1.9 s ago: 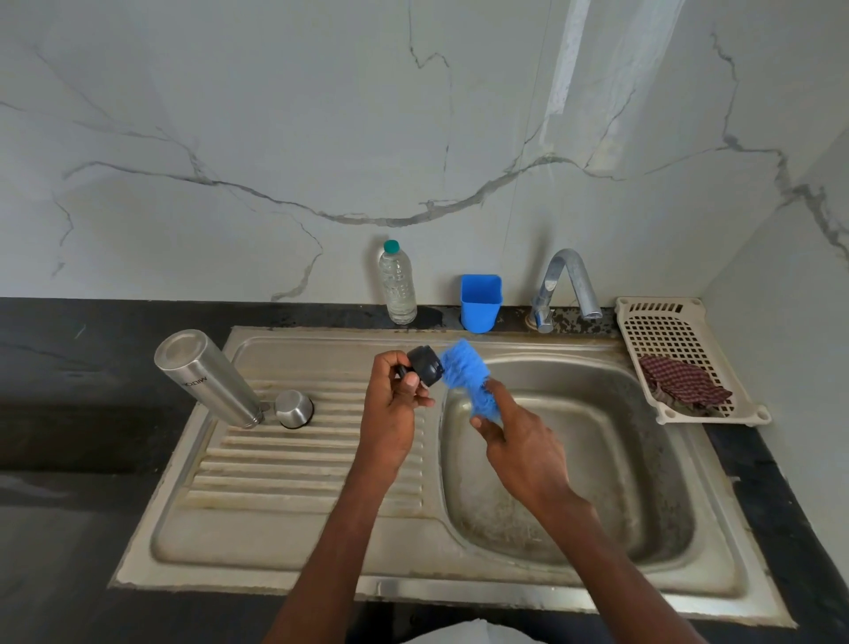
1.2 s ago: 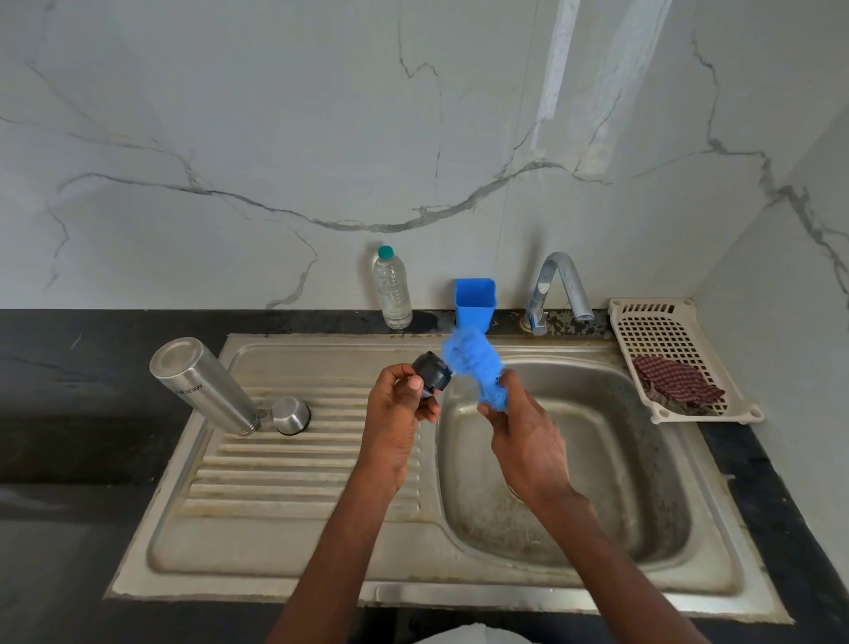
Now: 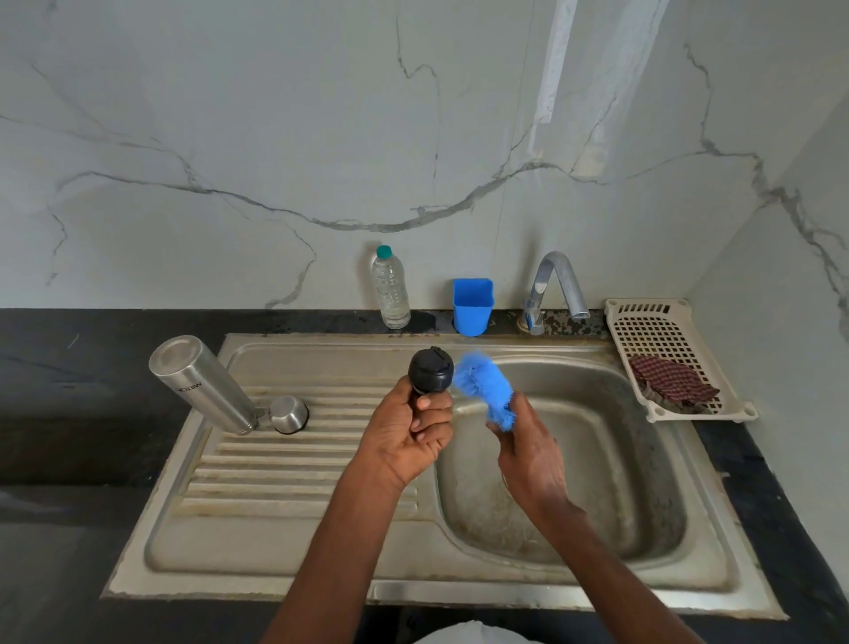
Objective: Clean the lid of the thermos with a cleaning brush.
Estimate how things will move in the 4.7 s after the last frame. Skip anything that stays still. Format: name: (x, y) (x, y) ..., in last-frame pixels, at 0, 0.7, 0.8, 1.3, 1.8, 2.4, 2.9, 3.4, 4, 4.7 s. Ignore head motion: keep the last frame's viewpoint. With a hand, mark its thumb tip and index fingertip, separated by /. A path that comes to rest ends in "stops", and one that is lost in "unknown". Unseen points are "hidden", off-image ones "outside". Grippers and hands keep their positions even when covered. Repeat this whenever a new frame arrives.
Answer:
black thermos stopper lid: (430, 370) (429, 367) (429, 369) (422, 363) (422, 368) (424, 366) (423, 374) (452, 394) (461, 397) (447, 398)
blue and white bottle brush: (494, 393) (508, 372) (481, 367) (480, 399) (474, 380) (480, 382) (467, 380) (500, 394) (510, 394) (489, 379)
left hand: (433, 376)/(445, 382) (417, 373)/(424, 363) (422, 377)/(426, 362) (412, 387)/(420, 369) (415, 395)/(416, 380) (421, 383)/(419, 376) (422, 377)/(420, 375) (436, 411)/(437, 399) (449, 398)/(442, 401) (429, 379)/(430, 385)
right hand: (500, 424)/(501, 403) (498, 401)/(509, 368) (486, 404)/(495, 369) (477, 420)/(489, 390) (474, 409)/(483, 380) (482, 412)/(488, 381) (480, 410)/(482, 385) (494, 415)/(508, 387) (507, 400)/(501, 424) (491, 392)/(496, 375)

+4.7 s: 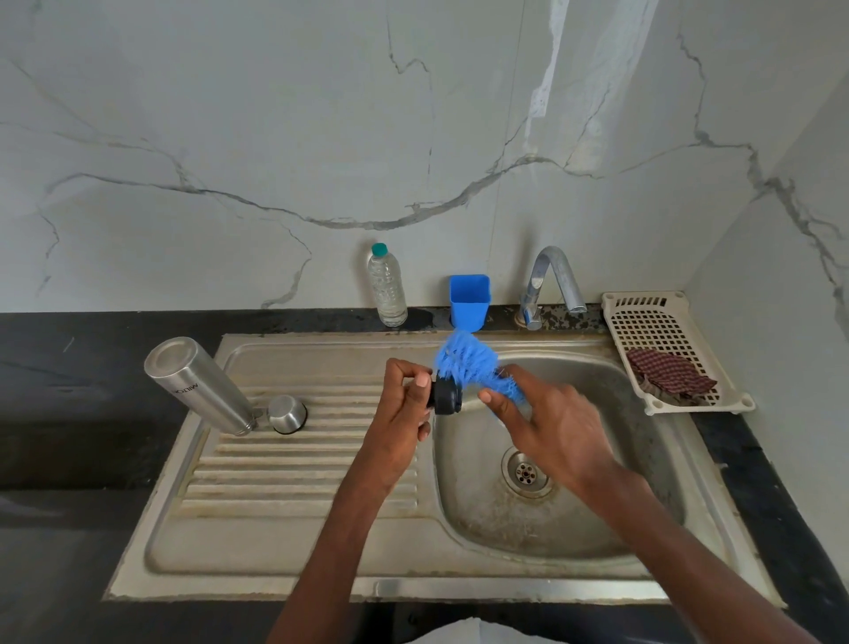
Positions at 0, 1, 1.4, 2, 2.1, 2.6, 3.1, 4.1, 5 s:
black thermos stopper lid: (444, 396) (448, 407) (445, 394) (431, 391) (434, 391) (437, 402) (445, 388) (447, 399) (445, 353)
blue and white bottle brush: (486, 376) (483, 389) (491, 366) (478, 382) (487, 375) (478, 400) (498, 379) (488, 379) (465, 393)
left hand: (426, 377)/(427, 383) (418, 404)/(415, 380) (423, 403)/(415, 381) (422, 401)/(416, 370) (425, 408)/(421, 373) (430, 408)/(434, 372) (422, 406)/(430, 354) (439, 397)/(457, 376) (436, 377)/(459, 373)
right hand: (488, 388)/(494, 372) (493, 400)/(490, 371) (491, 394)/(489, 364) (479, 395)/(490, 368) (482, 399)/(495, 370) (490, 414)/(500, 385) (496, 404)/(505, 373) (491, 397)/(497, 367) (471, 407)/(479, 376)

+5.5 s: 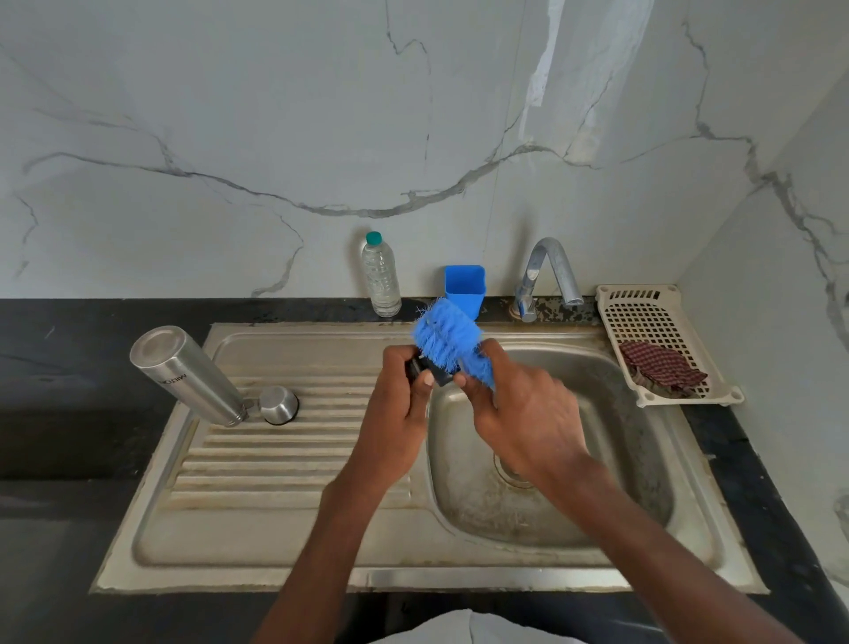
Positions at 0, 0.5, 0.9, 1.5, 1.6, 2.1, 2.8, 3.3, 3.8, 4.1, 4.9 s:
black thermos stopper lid: (427, 368) (431, 383) (421, 394) (389, 385) (394, 386) (373, 360) (375, 398) (384, 377) (397, 388) (385, 390) (390, 370)
blue and white bottle brush: (466, 353) (470, 365) (453, 381) (440, 385) (439, 374) (448, 383) (453, 388) (429, 381) (434, 387) (431, 403) (442, 399)
left hand: (430, 369)/(426, 365) (422, 386)/(433, 370) (407, 388)/(430, 387) (385, 397)/(408, 383) (383, 391)/(405, 381) (357, 365)/(387, 361) (361, 371)/(395, 377) (363, 352)/(395, 365) (367, 353)/(388, 372) (363, 363)/(396, 393) (352, 360)/(376, 351)
right hand: (460, 377)/(478, 349) (464, 379)/(470, 378) (445, 408)/(462, 376) (420, 403)/(422, 389) (426, 390)/(424, 381) (446, 410)/(460, 376) (454, 424)/(461, 384) (446, 430)/(443, 383) (442, 436)/(447, 403) (444, 446)/(441, 413) (437, 437)/(454, 415)

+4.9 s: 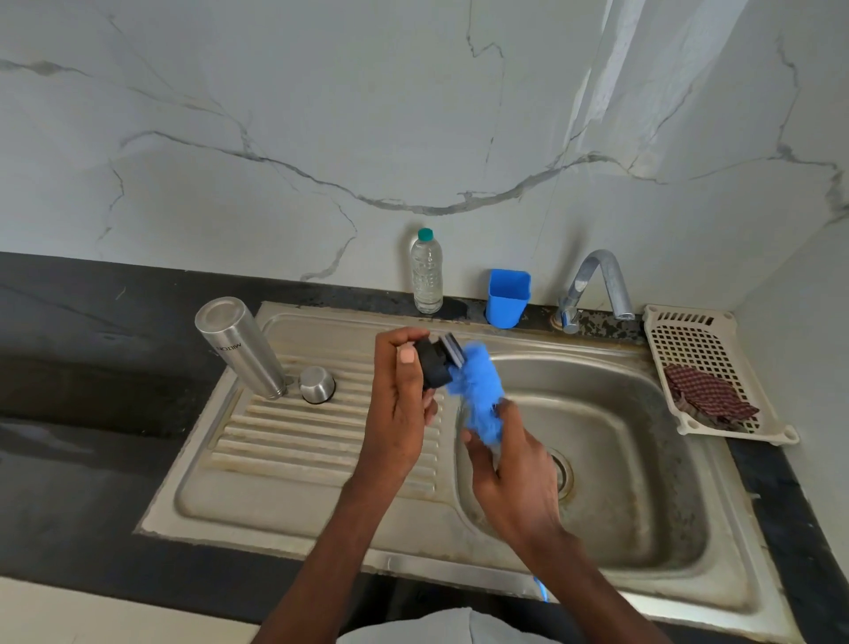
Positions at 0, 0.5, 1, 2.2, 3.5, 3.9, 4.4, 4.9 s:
black thermos stopper lid: (436, 360) (429, 351) (454, 343) (467, 352) (456, 366) (447, 362) (444, 372) (434, 373)
blue and white bottle brush: (482, 396) (482, 379) (499, 392) (515, 347) (489, 374) (495, 406) (490, 408) (522, 378)
left hand: (403, 346)/(425, 340) (422, 344)/(428, 331) (460, 364)/(451, 330) (477, 375)/(449, 339) (445, 346)/(457, 336) (416, 346)/(454, 374) (448, 373)/(455, 393) (418, 351)/(452, 366)
right hand: (472, 433)/(492, 412) (486, 412)/(492, 378) (499, 418)/(498, 389) (506, 394)/(519, 375) (502, 420)/(499, 386) (512, 440)/(504, 397) (513, 430)/(500, 392) (504, 408)/(525, 384)

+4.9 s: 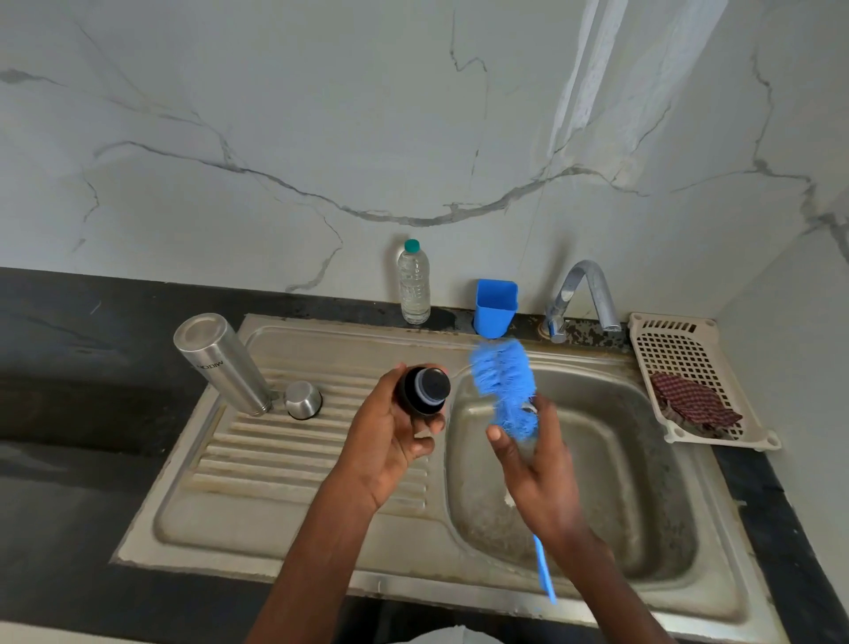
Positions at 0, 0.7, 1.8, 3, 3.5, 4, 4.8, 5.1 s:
black thermos stopper lid: (423, 390) (426, 401) (432, 391) (458, 376) (420, 374) (413, 358) (361, 407) (362, 410)
blue and white bottle brush: (512, 394) (485, 385) (477, 390) (498, 389) (501, 376) (463, 390) (430, 406) (452, 403)
left hand: (406, 368)/(441, 382) (410, 362)/(441, 391) (398, 358)/(437, 383) (462, 398)/(436, 368) (427, 387)/(409, 367) (409, 372)/(413, 369) (368, 418)/(362, 398) (367, 421)/(357, 398)
right hand: (494, 425)/(514, 399) (474, 408)/(487, 396) (467, 422)/(484, 397) (477, 402)/(479, 396) (483, 396)/(496, 379) (473, 428)/(478, 397) (426, 441)/(439, 407) (454, 428)/(459, 412)

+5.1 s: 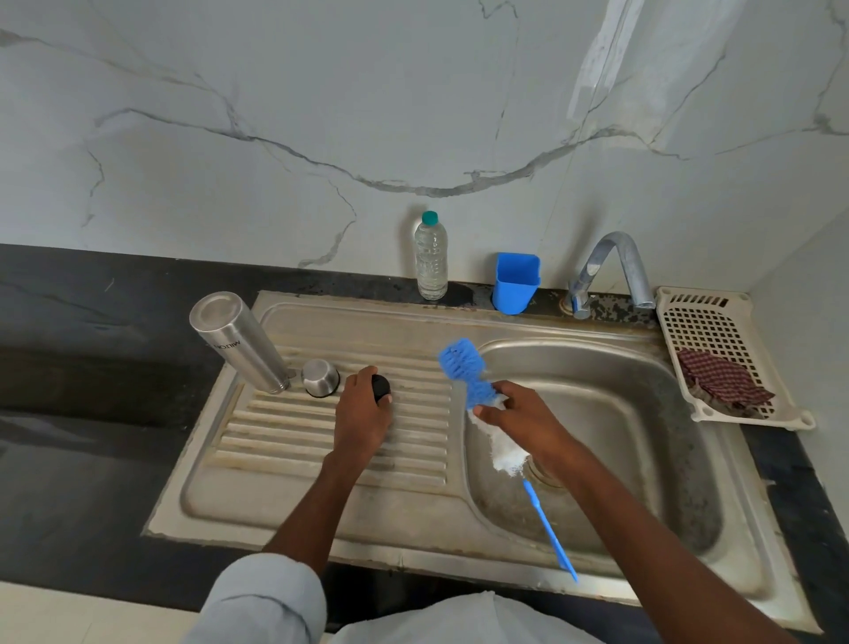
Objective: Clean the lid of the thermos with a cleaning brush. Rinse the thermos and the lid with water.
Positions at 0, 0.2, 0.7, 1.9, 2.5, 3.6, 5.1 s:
blue and white bottle brush: (475, 382) (501, 392) (509, 280) (524, 253) (520, 269) (523, 262) (523, 262)
stainless steel thermos: (240, 343) (240, 343) (240, 343) (240, 343) (240, 343) (240, 343) (484, 374)
left hand: (386, 400)/(375, 376) (388, 394)/(371, 362) (455, 381)/(441, 346) (460, 385)/(446, 353) (449, 376)/(432, 351) (334, 437)/(345, 415) (462, 366)/(445, 351)
right hand: (476, 408)/(480, 391) (506, 402)/(518, 391) (535, 301)/(519, 282) (523, 254)/(551, 239) (518, 266)/(546, 253) (391, 421)/(383, 399) (536, 376)/(519, 390)

